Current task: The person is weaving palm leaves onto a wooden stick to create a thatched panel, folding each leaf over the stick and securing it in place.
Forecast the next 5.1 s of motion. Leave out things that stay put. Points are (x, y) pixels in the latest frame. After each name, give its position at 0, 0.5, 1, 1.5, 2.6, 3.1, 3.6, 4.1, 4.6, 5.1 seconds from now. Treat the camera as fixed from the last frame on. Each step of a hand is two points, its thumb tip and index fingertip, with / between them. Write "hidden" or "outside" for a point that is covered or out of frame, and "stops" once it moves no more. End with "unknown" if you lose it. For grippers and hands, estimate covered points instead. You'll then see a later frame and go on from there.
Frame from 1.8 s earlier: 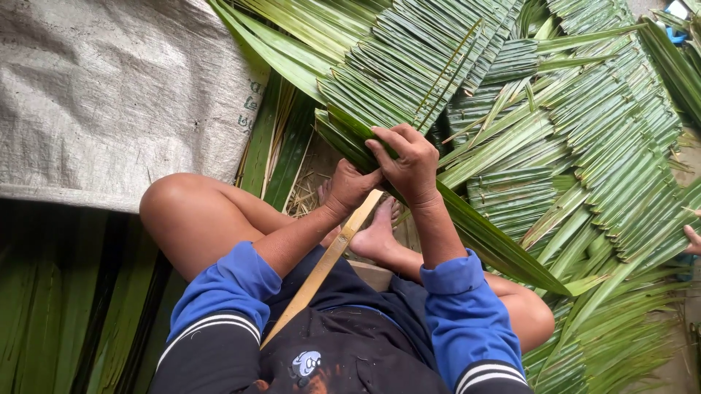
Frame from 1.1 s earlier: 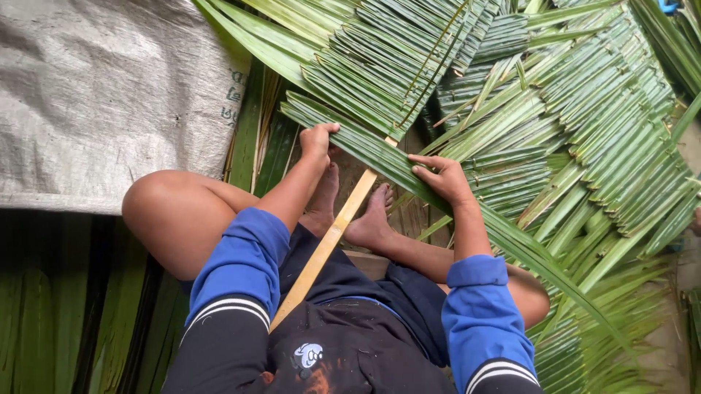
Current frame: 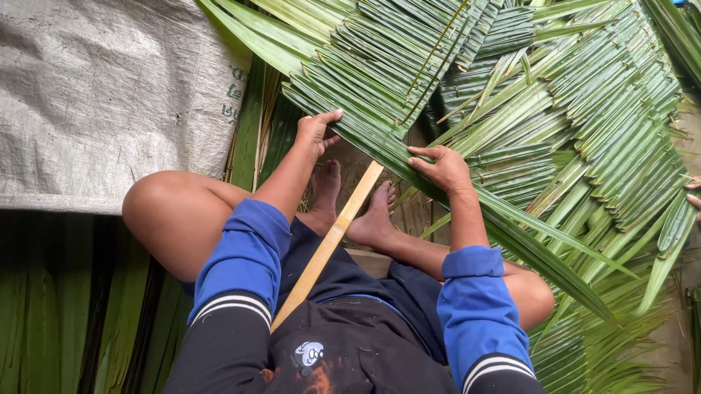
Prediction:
long green palm leaves: (411, 166) (411, 165) (408, 166) (379, 147) (345, 116) (341, 122) (338, 134) (339, 129) (338, 132) (336, 124)
left hand: (341, 111)/(324, 116) (383, 135)/(368, 145) (385, 145)/(372, 149) (385, 146)/(372, 148) (340, 85)/(322, 98) (334, 97)/(320, 98) (321, 114)/(315, 132) (320, 115)/(318, 132) (322, 111)/(318, 129) (318, 102)/(314, 121)
right hand: (410, 165)/(410, 150) (411, 163)/(411, 149) (408, 165)/(408, 153) (394, 148)/(394, 159) (393, 136)/(395, 139) (395, 138)/(397, 141) (404, 147)/(395, 151) (409, 144)/(395, 148) (407, 141)/(396, 147) (414, 137)/(397, 126)

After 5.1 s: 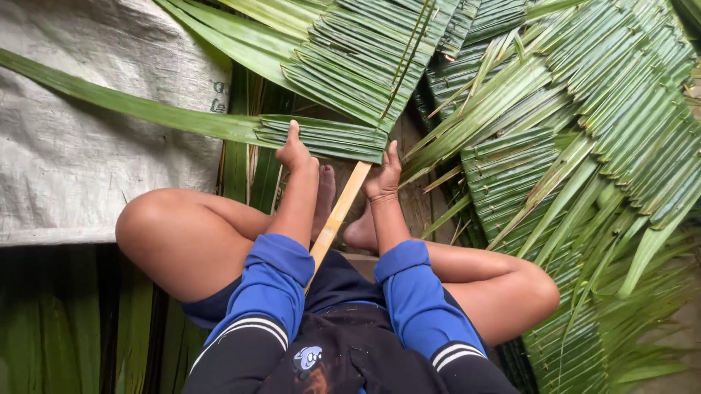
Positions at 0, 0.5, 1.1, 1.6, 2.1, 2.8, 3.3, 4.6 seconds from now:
long green palm leaves: (315, 137) (317, 139) (316, 140) (317, 135) (313, 131) (316, 134) (318, 131) (311, 119)
thatch panel on a wooden stick: (369, 68) (369, 68) (369, 68) (369, 68) (369, 68) (369, 68) (369, 68) (360, 79)
left hand: (295, 117)/(293, 135) (296, 118)/(293, 139) (293, 125)/(292, 143) (296, 114)/(293, 136) (291, 103)/(288, 128) (293, 112)/(289, 135) (297, 110)/(295, 134) (341, 115)/(330, 130)
right hand: (395, 144)/(377, 135) (393, 147)/(379, 137) (390, 154)/(403, 145) (383, 151)/(388, 142) (386, 148)/(374, 138) (382, 149)/(398, 140) (388, 145)/(390, 142) (389, 132)/(394, 128)

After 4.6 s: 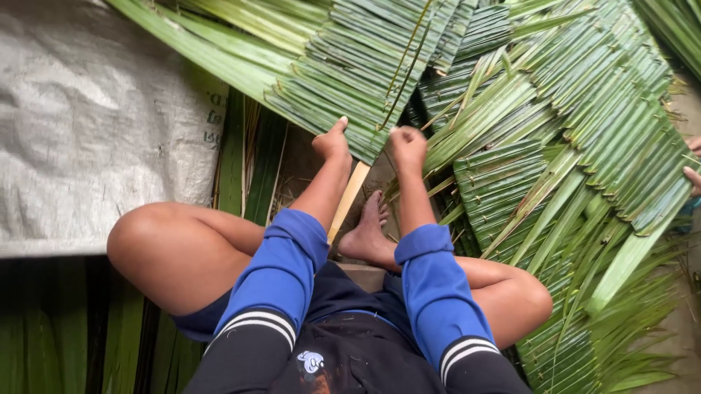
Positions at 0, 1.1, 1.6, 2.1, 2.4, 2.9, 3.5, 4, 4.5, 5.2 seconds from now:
thin stitching strip: (404, 66) (378, 131) (381, 125) (384, 126) (397, 97) (378, 122) (384, 122) (385, 121) (382, 123) (384, 131)
left hand: (344, 118)/(333, 133) (349, 120)/(335, 134) (347, 122)/(334, 136) (346, 119)/(332, 133) (344, 110)/(332, 126) (350, 104)/(333, 121) (352, 103)/(334, 120) (353, 107)/(338, 121) (350, 110)/(332, 128) (347, 120)/(336, 137)
right hand: (390, 135)/(395, 131) (387, 125)/(387, 126) (380, 126)/(382, 128) (375, 132)/(379, 134) (396, 138)/(395, 135) (365, 160)/(367, 155) (369, 153)/(368, 151) (365, 153)/(368, 149) (361, 153)/(368, 149) (373, 145)/(372, 141)

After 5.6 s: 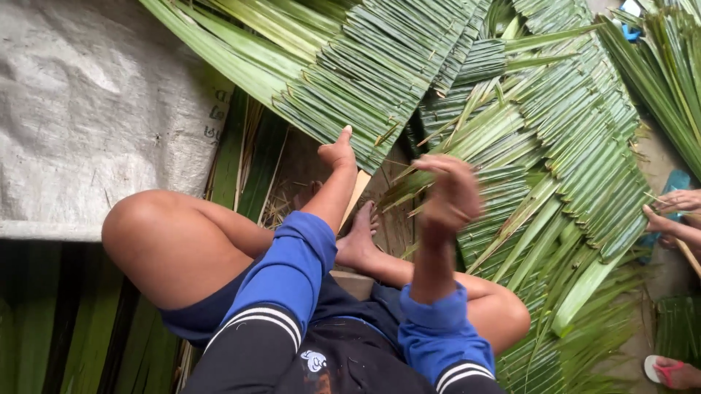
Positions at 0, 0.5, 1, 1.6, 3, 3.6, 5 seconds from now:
long green palm leaves: (320, 129) (316, 132) (319, 128) (320, 133) (319, 130) (344, 108) (342, 106)
thatch panel on a wooden stick: (375, 88) (370, 88) (372, 86) (374, 89) (375, 82) (401, 62) (394, 68)
thin stitching strip: (403, 170) (389, 125) (406, 123) (452, 144) (386, 125) (409, 102) (407, 108)
left hand: (349, 128)/(336, 143) (368, 139)/(351, 149) (364, 137)/(349, 147) (366, 143)/(353, 152) (371, 136)/(354, 145) (399, 108)/(382, 114) (392, 121)/(376, 131)
right hand: (439, 164)/(429, 168) (407, 110)/(407, 101) (414, 145)/(405, 136) (510, 149)/(510, 148) (384, 124)/(393, 119) (419, 115)/(427, 116) (382, 148)/(383, 150)

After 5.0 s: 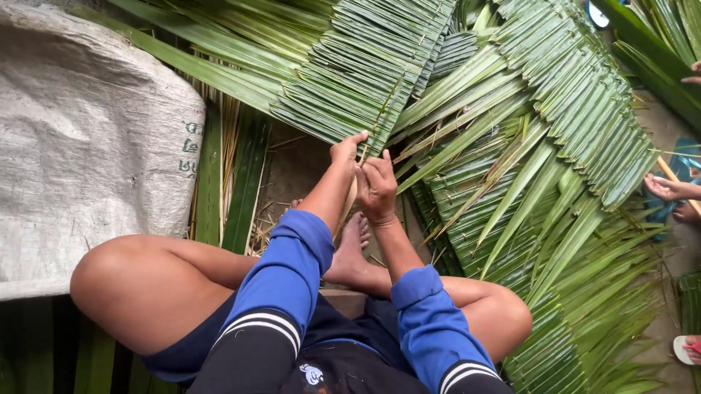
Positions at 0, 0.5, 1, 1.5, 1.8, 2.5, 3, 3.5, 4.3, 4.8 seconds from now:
thin stitching strip: (378, 123) (370, 101) (381, 122) (377, 103) stops
long green palm leaves: (245, 181) (245, 181) (245, 181) (245, 181) (245, 181) (247, 178) (233, 188) (243, 181) (90, 180) (87, 155)
single long green palm leaf: (208, 181) (208, 181) (208, 181) (208, 181) (208, 181) (237, 172) (228, 186) (238, 180) (91, 180) (134, 139)
left hand: (369, 134)/(355, 145) (370, 138)/(360, 146) (368, 134)/(356, 141) (263, 175)/(252, 172) (242, 201)/(197, 189) (260, 204)/(226, 185) (243, 195)/(221, 184) (250, 201)/(229, 188) (143, 150)/(139, 149) (133, 127)/(136, 123)
right hand: (356, 165)/(358, 167) (365, 159)/(355, 164) (355, 170)/(350, 177) (398, 208)/(395, 203) (386, 212)/(383, 209) (383, 219)/(379, 216) (381, 220)/(377, 218) (372, 226)/(370, 225) (373, 227)/(371, 226) (397, 217)/(393, 217)

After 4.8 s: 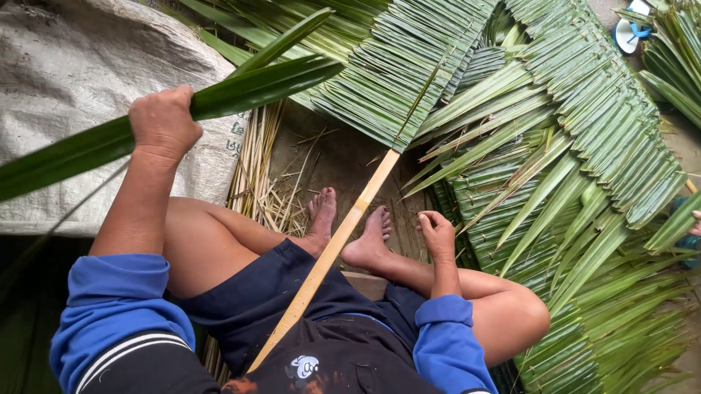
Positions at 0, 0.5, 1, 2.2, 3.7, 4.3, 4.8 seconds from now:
long green palm leaves: (153, 123) (319, 150) (551, 215) (399, 230) (384, 205) (375, 200) (368, 203)
single long green palm leaf: (181, 120) (156, 165) stops
left hand: (180, 110)/(183, 107) (303, 163)/(325, 138) (406, 202)/(427, 159) (345, 173)/(344, 161) (373, 184)/(374, 178) (374, 177)/(371, 176) (365, 170)/(361, 175)
right hand: (423, 218)/(419, 217) (409, 195)/(410, 174) (594, 210)/(614, 211) (395, 214)/(399, 194) (405, 188)/(410, 187) (384, 168)/(392, 170) (375, 171)/(383, 170)

